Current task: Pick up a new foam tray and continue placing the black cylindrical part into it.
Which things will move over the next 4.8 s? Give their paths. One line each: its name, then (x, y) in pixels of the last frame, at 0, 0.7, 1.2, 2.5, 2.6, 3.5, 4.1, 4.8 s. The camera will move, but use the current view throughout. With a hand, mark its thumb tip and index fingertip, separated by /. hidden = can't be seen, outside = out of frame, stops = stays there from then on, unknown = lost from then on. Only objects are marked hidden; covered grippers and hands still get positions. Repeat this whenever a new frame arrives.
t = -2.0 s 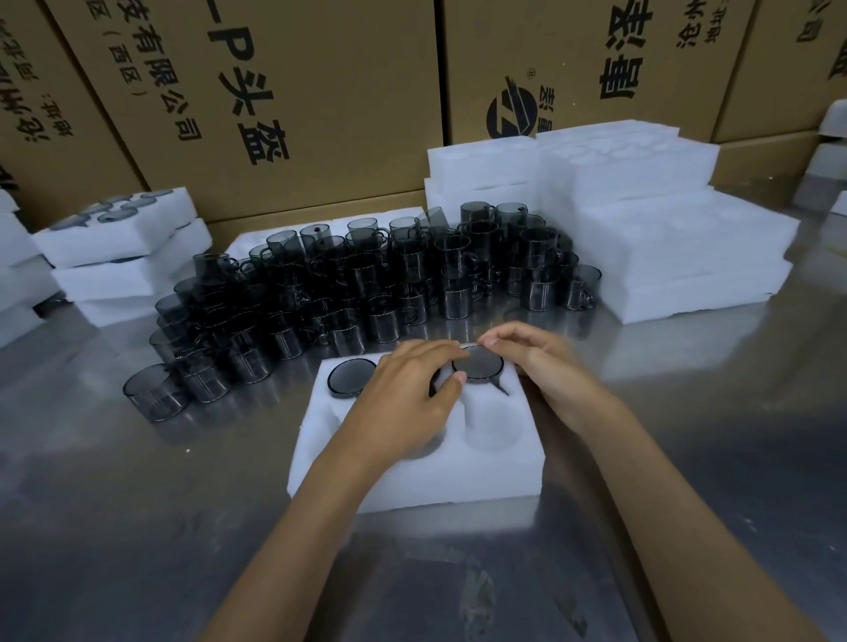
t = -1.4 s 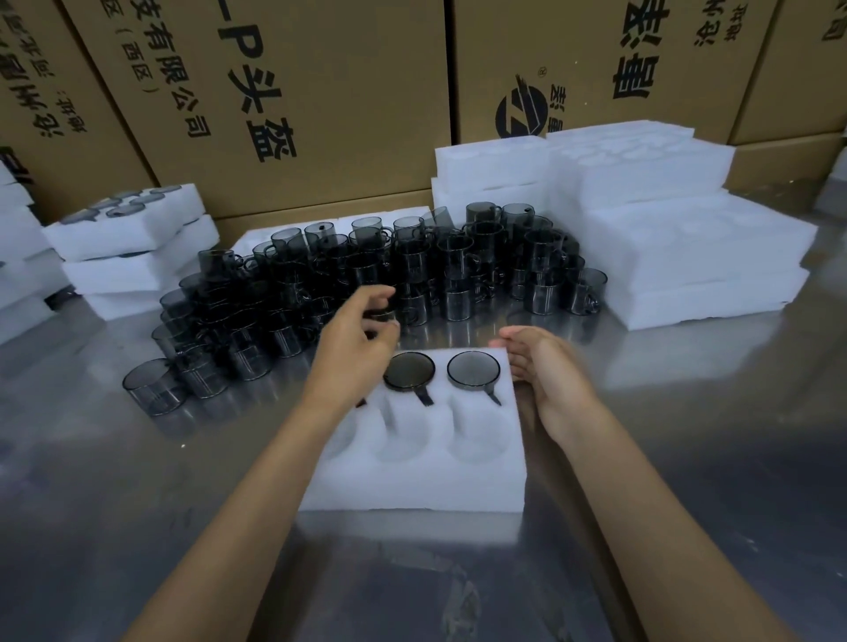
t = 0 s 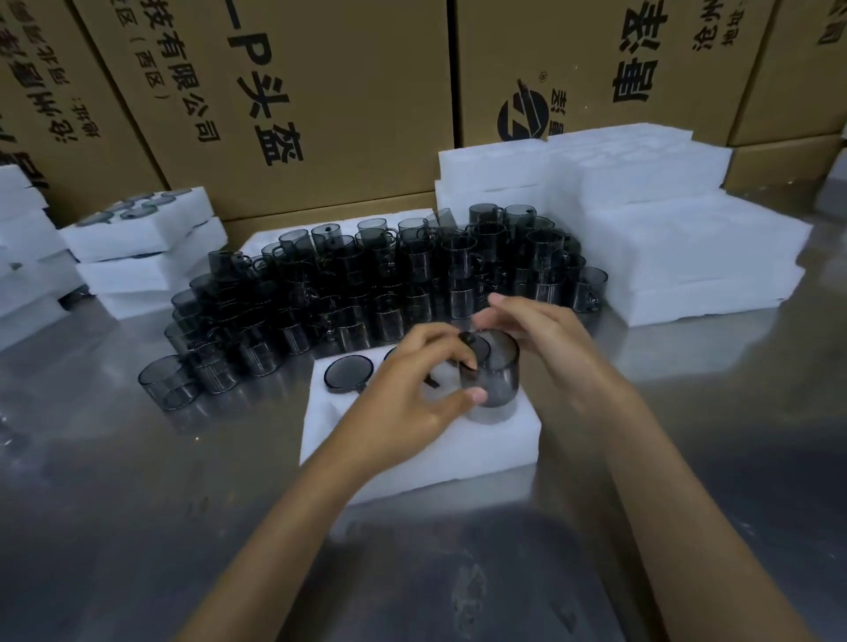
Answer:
smoky black glass cup: (490, 368) (493, 388) (491, 392) (484, 401) stops
smoky black glass cup: hidden hidden hidden hidden hidden (302, 284) (406, 313) (388, 357)
left hand: (482, 393)/(475, 372) (495, 399)/(480, 359) (466, 373)/(470, 364) (459, 381)/(448, 313) (461, 381)/(446, 312) (299, 290)/(301, 287) (395, 310)/(368, 313) (370, 312)/(361, 349)
right hand: (488, 297)/(475, 317) (464, 341)/(465, 325) (461, 350)/(461, 317) (465, 370)/(463, 326) (466, 370)/(464, 329) (509, 325)/(500, 321) (441, 324)/(434, 300) (385, 369)/(387, 331)

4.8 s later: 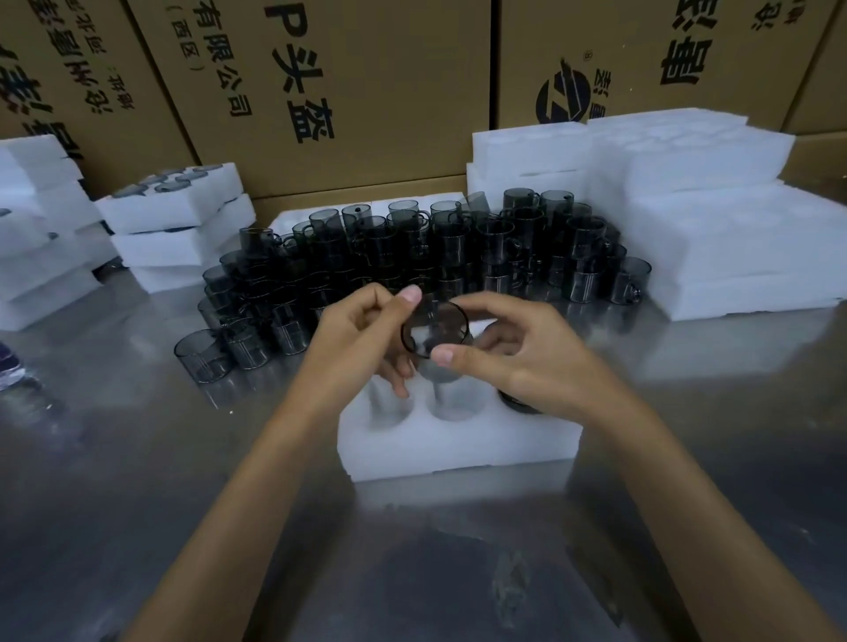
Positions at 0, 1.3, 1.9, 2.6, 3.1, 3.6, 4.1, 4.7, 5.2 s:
smoky black glass cup: (435, 339) (456, 395) stops
smoky black glass cup: hidden (246, 346) (261, 338) (281, 318) (420, 322) (371, 363) (366, 384) (370, 396) (376, 402)
left hand: (416, 292)/(403, 330) (442, 376)/(413, 316) (289, 342)/(268, 311) (314, 312)/(296, 299) (459, 344)/(428, 265) (409, 386)/(405, 334) (404, 415)/(403, 358) (371, 359)/(370, 322) (381, 369)/(371, 331)
right hand: (433, 351)/(433, 313) (452, 365)/(483, 312) (508, 311)/(514, 320) (530, 309)/(528, 314) (438, 325)/(440, 306) (411, 372)/(391, 339) (410, 391)/(396, 359) (407, 396)/(388, 358) (404, 395)/(394, 380)

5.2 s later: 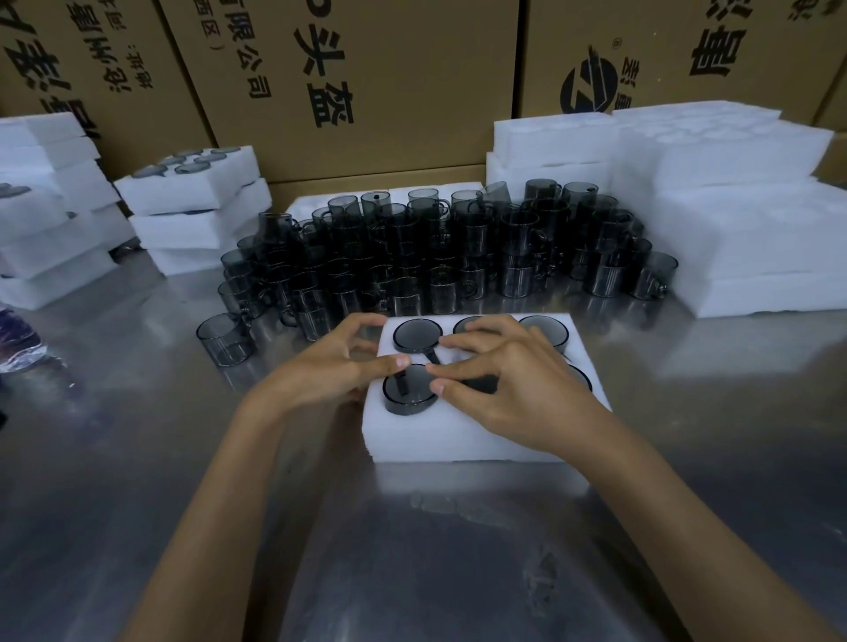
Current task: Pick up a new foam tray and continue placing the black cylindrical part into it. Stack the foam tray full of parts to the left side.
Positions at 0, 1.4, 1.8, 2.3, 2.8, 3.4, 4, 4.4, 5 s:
white foam tray: (484, 390) (381, 238) (197, 108) (184, 137) (178, 142) stops
white foam tray: (764, 226) (764, 226) (764, 226) (764, 226) (764, 226) (764, 226) outside (588, 354) (491, 372)
smoky black glass cup: (544, 332) (404, 158) (204, 54) hidden hidden hidden hidden hidden hidden
smoky black glass cup: (574, 380) (430, 182) (246, 54) hidden hidden hidden hidden hidden hidden
smoky black glass cup: (479, 383) (370, 227) (212, 81) hidden hidden hidden hidden hidden hidden
smoky black glass cup: (409, 389) (305, 264) (173, 106) hidden hidden hidden hidden hidden hidden
left hand: (407, 357)/(395, 319) (310, 277)/(316, 263) (174, 102)/(123, 143) (211, 130)/(141, 150) (268, 186)/(207, 154) (491, 322)/(496, 271) (474, 337)/(478, 303) (392, 314)/(391, 284) (260, 336)/(225, 335)
right hand: (433, 383)/(422, 368) (558, 306)/(532, 332) (529, 308)/(521, 335) (517, 304)/(522, 332) (518, 304)/(520, 331) (558, 269)/(552, 265) (717, 240)/(756, 217) (464, 396)/(492, 380) (370, 407)/(394, 405)

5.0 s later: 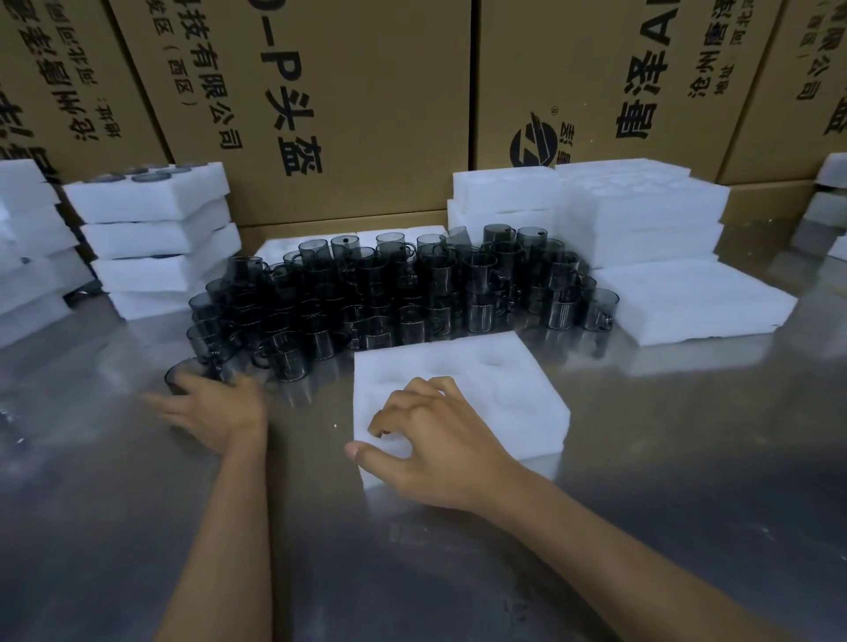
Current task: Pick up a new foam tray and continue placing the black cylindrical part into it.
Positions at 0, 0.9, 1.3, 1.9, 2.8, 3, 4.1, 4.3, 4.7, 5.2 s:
smoky black glass cup: (193, 381) (375, 346) (381, 352) (383, 350) (383, 361) (390, 364) stops
smoky black glass cup: hidden (287, 354) (287, 354) (287, 354) (287, 354) (289, 356) (401, 313) (443, 317) (451, 335) (446, 350)
left hand: (232, 379)/(195, 379) (381, 351)/(358, 307) (376, 355)/(369, 317) (375, 364)/(369, 316) (371, 362)/(374, 334) (297, 368)/(277, 335) (427, 339)/(387, 295) (443, 349)/(422, 304) (444, 361)/(437, 322) (447, 367)/(429, 339)
right hand: (348, 443)/(370, 441) (417, 328)/(410, 349) (407, 348)/(407, 367) (411, 360)/(409, 357) (404, 370)/(402, 351) (408, 364)/(401, 347) (429, 321)/(421, 302) (465, 307)/(449, 290) (470, 320)/(451, 306) (463, 340)/(453, 332)

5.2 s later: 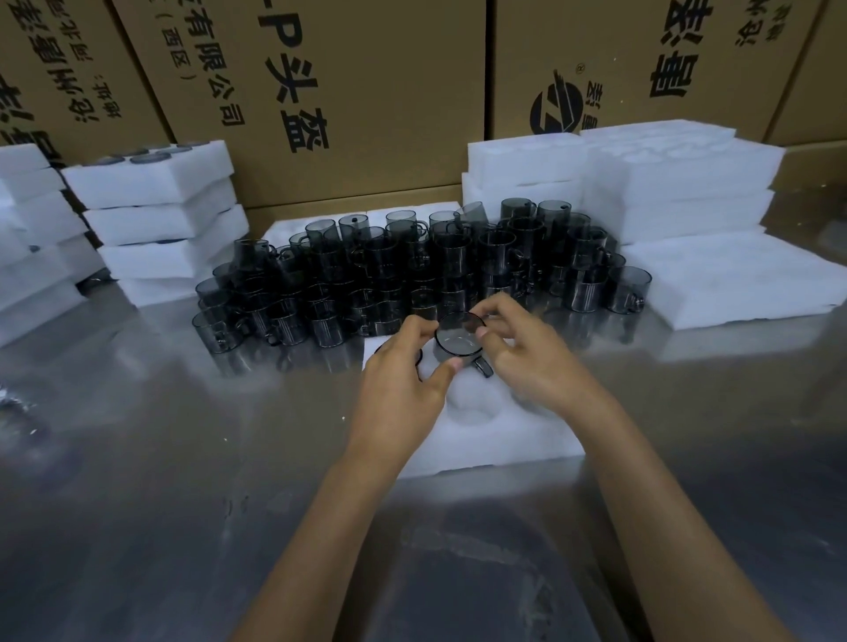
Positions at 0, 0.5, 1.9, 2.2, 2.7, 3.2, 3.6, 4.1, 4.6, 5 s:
smoky black glass cup: (459, 340) (460, 347) (450, 362) stops
smoky black glass cup: hidden (370, 321) (375, 306) (468, 284) (512, 336) (515, 343) (514, 347) (511, 351) stops
left hand: (461, 357)/(441, 327) (450, 357)/(436, 329) (381, 301)/(381, 302) (449, 300)/(440, 276) (483, 327)/(483, 302) (514, 344)/(495, 321) (509, 361)/(498, 339) (492, 336)/(486, 314) (494, 349)/(488, 328) (483, 334)/(481, 313)
right hand: (479, 328)/(468, 318) (477, 334)/(468, 322) (476, 345)/(470, 332) (513, 291)/(509, 273) (543, 329)/(544, 324) (537, 334)/(538, 327) (530, 353)/(530, 324) (526, 359)/(514, 316) (527, 372)/(512, 333) (529, 369)/(509, 333)

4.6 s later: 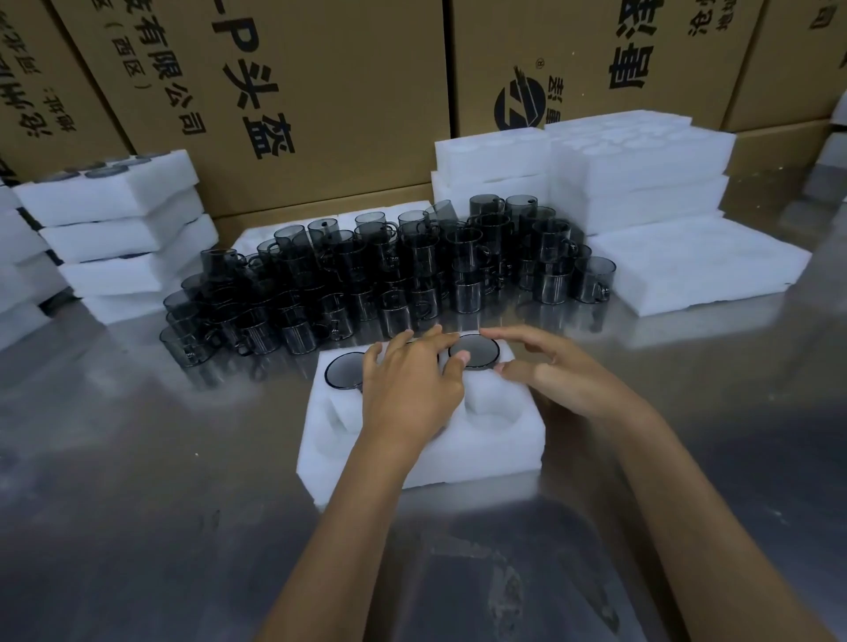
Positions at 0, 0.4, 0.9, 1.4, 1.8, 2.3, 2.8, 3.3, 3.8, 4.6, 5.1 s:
smoky black glass cup: (394, 311) (397, 312) (401, 313) (469, 322) (490, 386) (492, 391) (490, 399) (490, 399) (490, 399) (490, 399) hidden
smoky black glass cup: (298, 334) (298, 334) (298, 334) (298, 334) (298, 334) (298, 334) (298, 334) (297, 338) (268, 332) (402, 333) (406, 398)
left hand: (460, 346)/(455, 326) (451, 332)/(448, 312) (411, 306)/(406, 314) (486, 306)/(455, 289) (468, 349)/(490, 349) (471, 364)/(460, 332) (456, 355)/(459, 311) (306, 354)/(299, 331) (277, 325)/(268, 326) (370, 341)/(360, 318) (380, 358)/(397, 352)
right hand: (494, 367)/(476, 330) (496, 364)/(473, 330) (490, 341)/(479, 324) (460, 360)/(476, 316) (505, 400)/(472, 359) (483, 364)/(488, 332) (486, 358)/(491, 333) (516, 335)/(509, 334) (527, 331)/(517, 331) (426, 325)/(412, 294) (391, 433)/(432, 404)

